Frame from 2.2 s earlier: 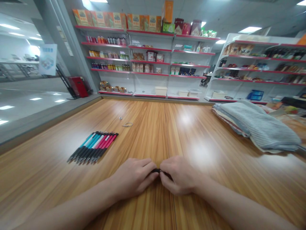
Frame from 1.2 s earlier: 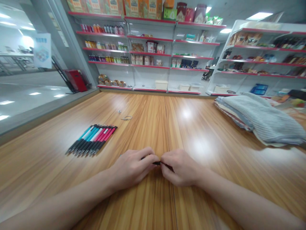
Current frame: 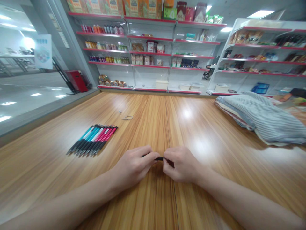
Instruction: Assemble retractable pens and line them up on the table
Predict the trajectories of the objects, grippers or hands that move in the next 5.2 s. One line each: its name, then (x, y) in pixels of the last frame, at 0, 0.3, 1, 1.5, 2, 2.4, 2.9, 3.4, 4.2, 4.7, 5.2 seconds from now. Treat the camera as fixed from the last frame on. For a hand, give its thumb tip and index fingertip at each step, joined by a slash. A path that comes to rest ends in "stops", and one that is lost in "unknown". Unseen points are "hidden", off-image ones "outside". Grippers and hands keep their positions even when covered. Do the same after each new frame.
right hand: (166, 162)/(170, 166) (166, 162)/(170, 166) (166, 163)/(169, 166) (164, 160)/(167, 163) (164, 161)/(169, 165) (164, 159)/(170, 164) (165, 159)/(172, 165) (165, 161)/(171, 166) (164, 160)/(170, 166) (162, 158)/(169, 165) (163, 155)/(170, 163)

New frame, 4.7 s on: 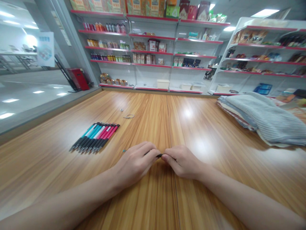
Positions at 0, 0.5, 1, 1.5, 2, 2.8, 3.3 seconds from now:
left hand: (155, 158)/(159, 157) (157, 157)/(158, 157) (158, 159)/(162, 155) (159, 151)/(163, 153) stops
right hand: (164, 157)/(170, 163) (165, 154)/(171, 162) (166, 153)/(172, 160) (167, 149)/(172, 158) (166, 151)/(172, 159) stops

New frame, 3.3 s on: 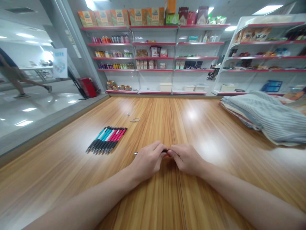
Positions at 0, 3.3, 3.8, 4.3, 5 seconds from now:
left hand: (165, 153)/(166, 153) (163, 156)/(166, 149) (160, 153)/(163, 146) (165, 154)/(165, 149) (161, 147)/(167, 143)

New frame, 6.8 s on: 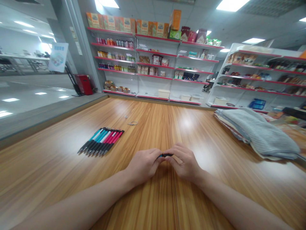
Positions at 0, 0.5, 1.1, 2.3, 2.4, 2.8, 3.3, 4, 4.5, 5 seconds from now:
left hand: (163, 158)/(163, 159) (161, 159)/(162, 160) (161, 160)/(162, 162) (159, 158)/(157, 164) stops

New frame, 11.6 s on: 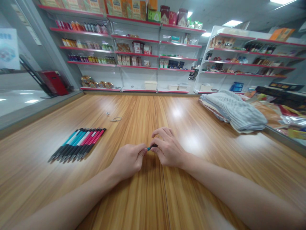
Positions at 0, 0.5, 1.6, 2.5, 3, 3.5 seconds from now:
teal retractable pen: (148, 149) (148, 149) (141, 140) stops
black pen grip section: (153, 146) (153, 144) (166, 131) (167, 133) stops
left hand: (146, 150)/(143, 157) (146, 150)/(143, 157) (141, 141)/(141, 146) stops
right hand: (153, 148)/(153, 146) (154, 147)/(153, 145) (165, 134)/(162, 132) (163, 133)/(163, 137) (164, 135)/(164, 131) (163, 134)/(166, 135)

